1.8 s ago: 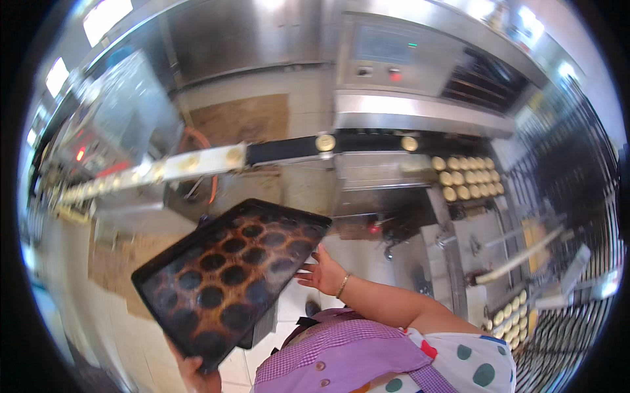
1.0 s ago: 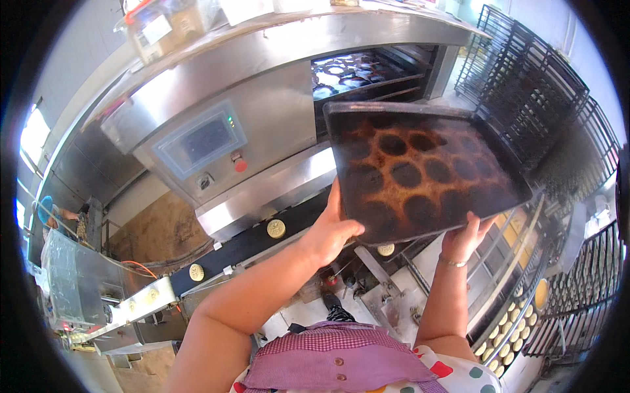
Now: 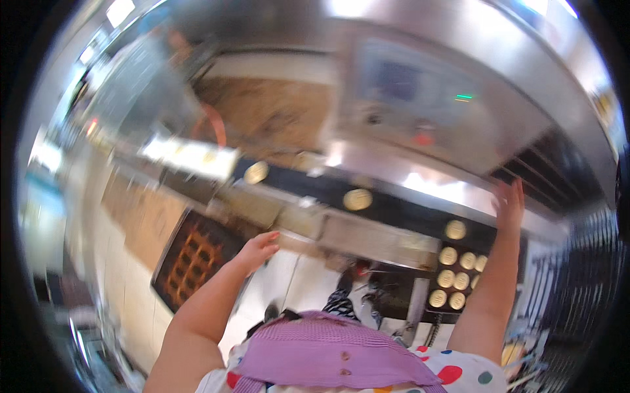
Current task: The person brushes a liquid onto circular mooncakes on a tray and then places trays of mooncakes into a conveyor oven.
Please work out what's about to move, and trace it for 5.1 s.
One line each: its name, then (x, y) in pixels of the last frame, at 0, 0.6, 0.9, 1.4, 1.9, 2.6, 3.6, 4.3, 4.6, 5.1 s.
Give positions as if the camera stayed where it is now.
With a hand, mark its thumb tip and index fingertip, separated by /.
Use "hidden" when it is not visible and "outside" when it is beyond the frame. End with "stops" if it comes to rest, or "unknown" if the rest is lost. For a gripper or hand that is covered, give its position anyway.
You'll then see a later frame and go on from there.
empty dark baking tray: (197, 263) (194, 270) (196, 270) (124, 287) outside (589, 259) hidden hidden hidden hidden
left hand: (278, 249)/(277, 235) (197, 326)/(192, 327) (200, 330)/(197, 330) (143, 323)/(130, 297) (153, 350)/(160, 313) (532, 251)/(549, 206) (342, 307)/(351, 293) (249, 362)/(249, 358) outside outside
right hand: (513, 185)/(513, 180) (315, 330)/(318, 326) (309, 344)/(314, 339) (241, 324)/(248, 316) (329, 375)/(340, 365) (566, 297)/(576, 302) (494, 257)/(490, 246) outside outside outside

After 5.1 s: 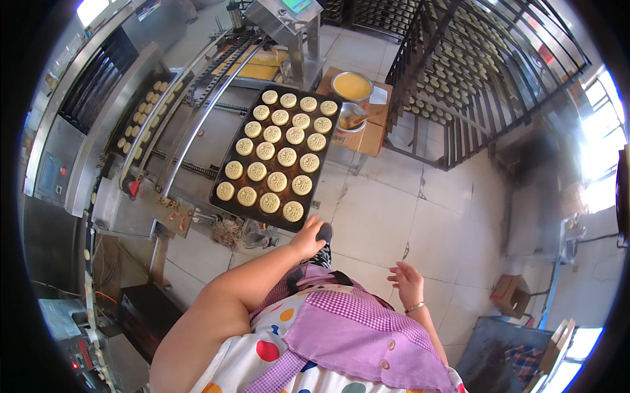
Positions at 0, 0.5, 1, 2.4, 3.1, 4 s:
wooden-handled pastry brush: (362, 117) (362, 117) (362, 117) hidden (358, 113) (355, 74)
left hand: (322, 242)/(319, 222) (340, 190)/(329, 174) (343, 194)/(333, 182) (346, 188)/(337, 177) (327, 194)/(327, 195) (324, 203)/(325, 204)
right hand: (400, 270)/(398, 265) (386, 185)/(382, 183) (344, 134)/(338, 132) (309, 137)/(295, 129) (365, 115)/(365, 116) (355, 84)/(354, 82)

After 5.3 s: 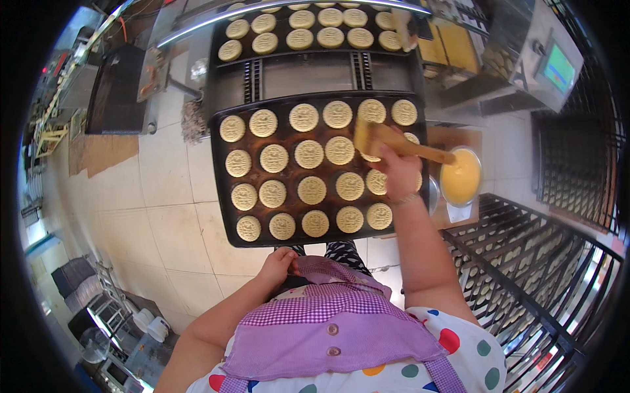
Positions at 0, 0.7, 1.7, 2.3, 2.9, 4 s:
wooden-handled pastry brush: (399, 146) (323, 114) (391, 147) (440, 144) (483, 184) (467, 218)
left hand: (292, 253)/(296, 256) (253, 260)/(252, 255) (259, 262)/(258, 255) (275, 263)/(273, 254) (307, 267)/(305, 259) (300, 272)/(297, 263)
right hand: (387, 148)/(395, 131) (310, 119)/(315, 107) (373, 149)/(382, 146) (421, 145)/(429, 140) (472, 180)/(474, 177) (449, 214)/(459, 202)

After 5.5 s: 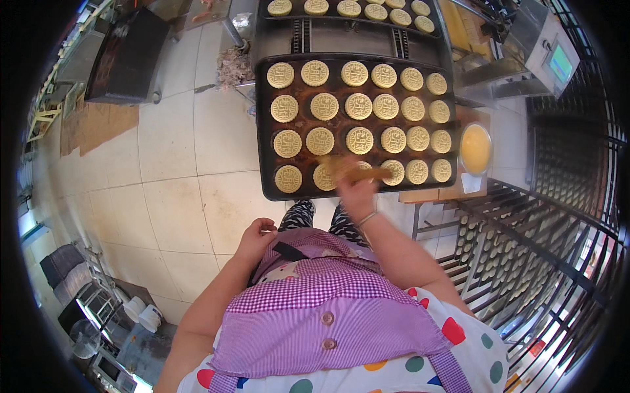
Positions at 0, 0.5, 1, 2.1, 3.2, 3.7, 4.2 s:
wooden-handled pastry brush: (354, 171) (425, 179) (468, 173) (289, 133) (431, 153) (455, 77) (423, 190)
left hand: (274, 234)/(272, 225) (281, 234)/(278, 224) (275, 236)/(271, 227) (274, 244)/(269, 238) (323, 227)/(319, 217) (332, 223)/(326, 213) (301, 227)/(298, 216)
right hand: (347, 173)/(352, 168) (411, 181)/(414, 183) (453, 174)/(456, 170) (286, 140)/(291, 134) (429, 154)/(426, 146) (452, 83)/(452, 84) (407, 191)/(409, 181)

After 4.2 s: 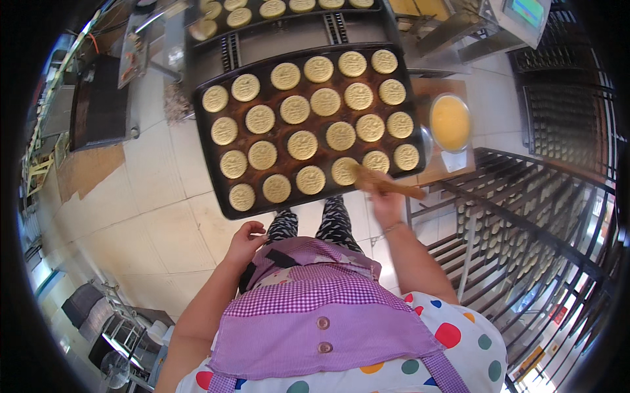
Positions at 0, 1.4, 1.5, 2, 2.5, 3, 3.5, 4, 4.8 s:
black tray of mooncakes: (309, 127) (316, 124) (317, 125) (324, 209) (394, 260) (393, 229) (412, 208) (437, 211) (437, 211)
black tray of mooncakes: (281, 10) (281, 10) (281, 10) (281, 10) (281, 10) (281, 10) (281, 10) (281, 10) (306, 82)
wooden-handled pastry brush: (384, 184) hidden hidden hidden (426, 134) stops
left hand: (266, 238)/(262, 227) (205, 186)/(214, 187) (203, 182)/(218, 181) (201, 216)/(205, 200) (310, 205)/(319, 190) (337, 169)/(336, 163) (364, 155)/(356, 147) (371, 186)/(367, 180) (293, 147)/(293, 145)
right hand: (367, 187)/(368, 176) (430, 164)/(413, 163) (434, 150)/(413, 150) (419, 238)/(401, 239) (385, 306)/(372, 299) (383, 279)/(366, 279) (384, 265)/(378, 255) (383, 242)/(381, 235) (416, 214)/(418, 208)

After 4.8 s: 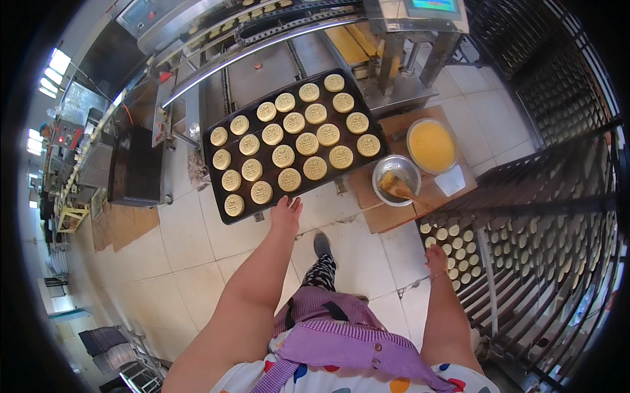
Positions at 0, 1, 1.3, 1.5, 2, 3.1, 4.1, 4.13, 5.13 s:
black tray of mooncakes: (293, 142) (301, 170) stops
wooden-handled pastry brush: (404, 191) (404, 191) (404, 191) (404, 191) (422, 207) (467, 156) (407, 139) (388, 134) (259, 131)
round patterned mooncake: (328, 135) (339, 160) stops
round patterned mooncake: (266, 111) (266, 111) (266, 111) (269, 117) (270, 123) (269, 132) stops
left hand: (288, 198)/(289, 197) (303, 230)/(300, 231) (278, 149)/(270, 140) (279, 136)/(276, 117) (279, 137)/(272, 119) (274, 241)/(273, 240) (286, 247)/(286, 248) (286, 247)/(288, 249) (248, 262)/(247, 259)
right hand: (428, 252)/(430, 247) (341, 174)/(327, 155) (339, 172)/(333, 152) (341, 168)/(342, 147) (428, 204)/(439, 204) (461, 156)/(465, 163) (400, 149)/(408, 137) (379, 144)/(388, 131) (264, 140)/(270, 129)

